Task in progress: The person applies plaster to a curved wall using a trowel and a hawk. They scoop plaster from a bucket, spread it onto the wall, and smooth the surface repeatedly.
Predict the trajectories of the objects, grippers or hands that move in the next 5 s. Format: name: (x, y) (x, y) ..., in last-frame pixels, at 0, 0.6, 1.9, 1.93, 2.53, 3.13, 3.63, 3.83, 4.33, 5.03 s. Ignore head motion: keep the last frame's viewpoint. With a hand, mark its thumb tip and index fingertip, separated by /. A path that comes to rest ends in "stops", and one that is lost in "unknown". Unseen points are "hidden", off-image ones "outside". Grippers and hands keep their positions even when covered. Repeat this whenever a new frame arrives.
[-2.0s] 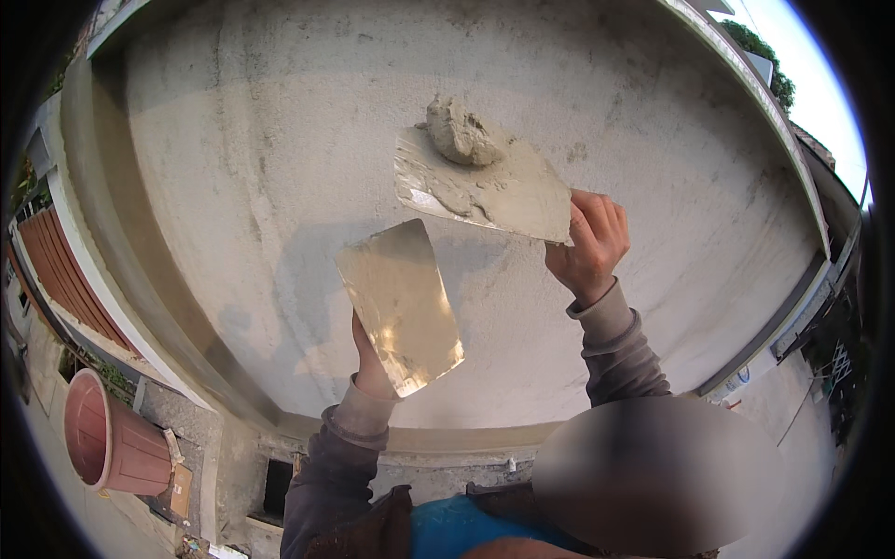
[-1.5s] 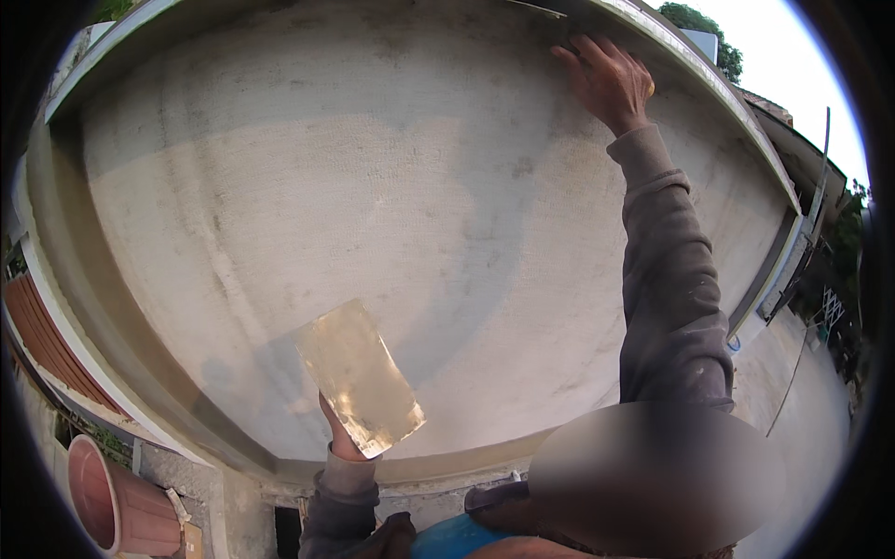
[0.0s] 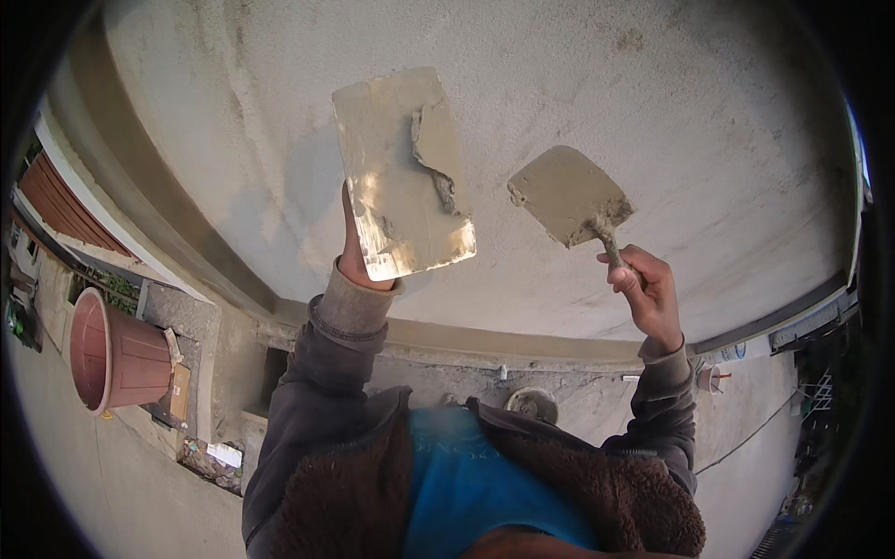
rectangular metal plaster hawk: (404, 173) (400, 209) (347, 241) (351, 242) (374, 250) (378, 244) (374, 245) (376, 246) (381, 239) (336, 182)
wooden-handled plastering trowel: (573, 200) (557, 19) hidden hidden hidden hidden hidden hidden (573, 11) (516, 235)
left hand: (364, 168)/(411, 142) (360, 184)/(406, 172) (313, 237)/(342, 223) (315, 239)/(345, 225) (341, 244)/(374, 232) (350, 235)/(377, 218) (343, 236)/(374, 222) (349, 236)/(379, 220) (356, 228)/(384, 210) (279, 199)/(322, 161)
right hand: (609, 267)/(605, 272) (640, 70)/(640, 57) outside outside outside outside unknown

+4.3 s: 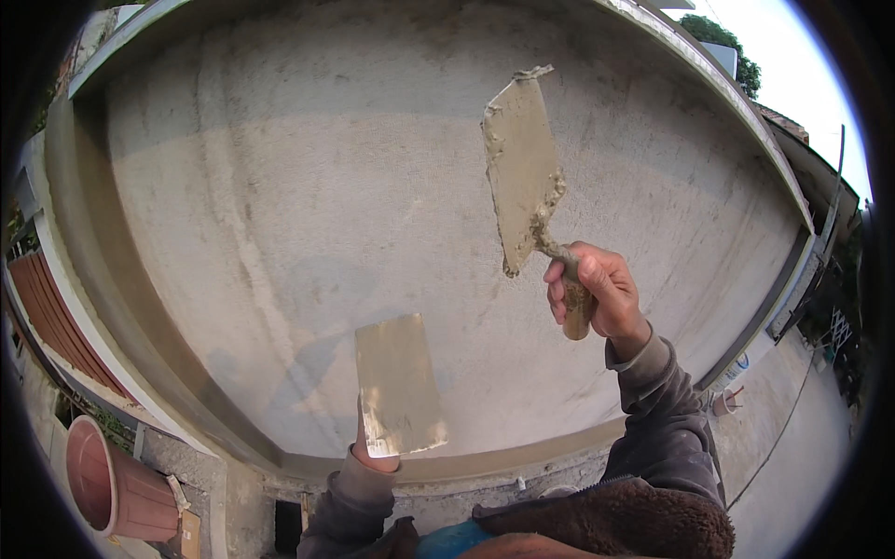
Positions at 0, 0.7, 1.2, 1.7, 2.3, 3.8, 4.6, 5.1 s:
rectangular metal plaster hawk: (399, 386) (353, 342) (375, 368) (366, 378) (370, 389) (325, 356) hidden hidden
wooden-handled plastering trowel: (524, 179) (512, 358) (501, 176) (615, 33) (557, 20) (395, 196) (435, 5) outside
left hand: (376, 380)/(396, 361) (303, 359)/(338, 325) (336, 356)/(375, 337) (332, 380)/(358, 362) (338, 393)/(362, 374) (280, 339)/(314, 315) unknown
right hand: (589, 255)/(548, 282) (546, 382)/(550, 363) (571, 204)/(569, 196) (607, 65)/(621, 58) (549, 60)/(565, 48) (471, 208)/(464, 198) (474, 48)/(490, 38) (442, 19)/outside

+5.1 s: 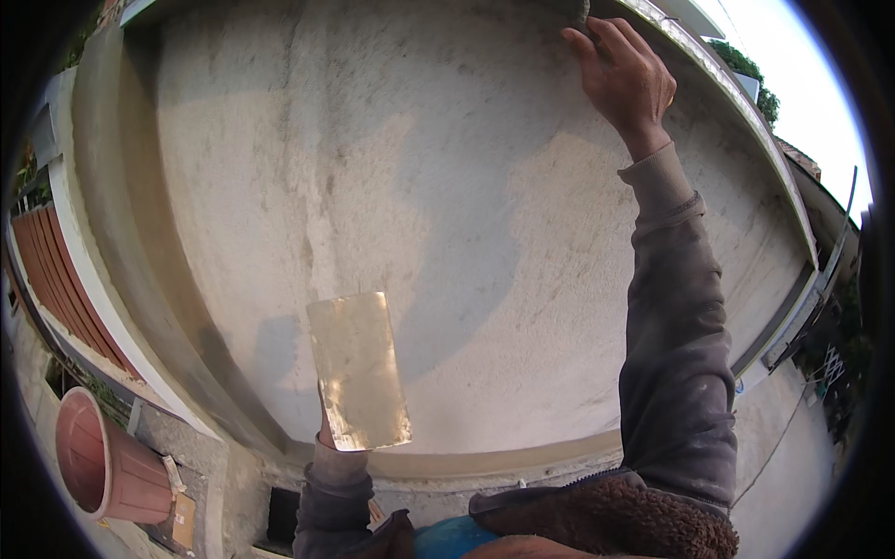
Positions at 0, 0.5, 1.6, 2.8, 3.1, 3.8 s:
rectangular metal plaster hawk: hidden (364, 379) (461, 380) (547, 495) (534, 508) (551, 500)
wooden-handled plastering trowel: (582, 8) (595, 20) (542, 312) (612, 552) (576, 518) (563, 519)
right hand: (565, 36)/(588, 24) (603, 64)/(618, 57) (588, 362)/(565, 383) outside (573, 540)/(575, 540) (565, 537)/(566, 536)

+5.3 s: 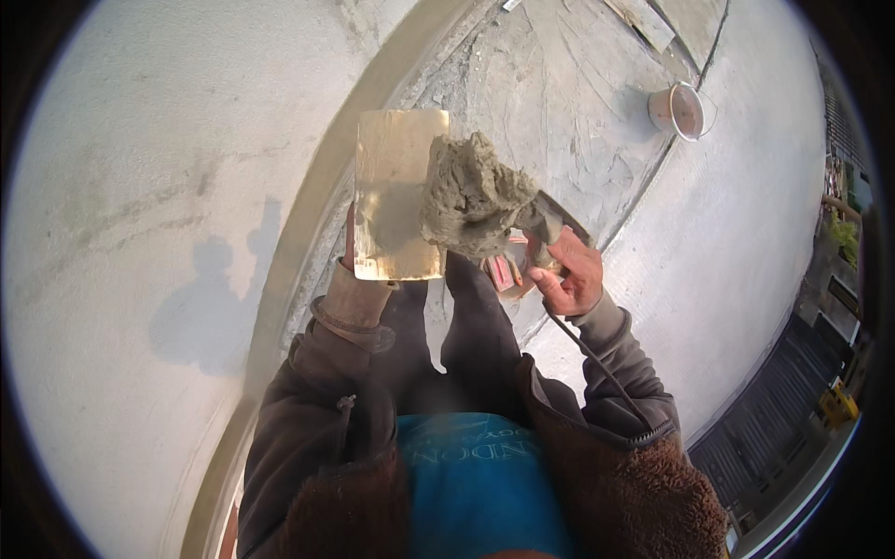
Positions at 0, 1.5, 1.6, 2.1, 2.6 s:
rectangular metal plaster hawk: (400, 194) (90, 415) (92, 417) (98, 433) (124, 419)
wooden-handled plastering trowel: (496, 207) (99, 483) (123, 486) (131, 430) hidden
left hand: (363, 194)/(406, 169) (106, 431)/(73, 406) (107, 426)/(76, 403) (100, 437)/(79, 422) (106, 433)/(85, 401)
right hand: (528, 270)/(531, 239) outside outside (110, 421)/(72, 437) unknown

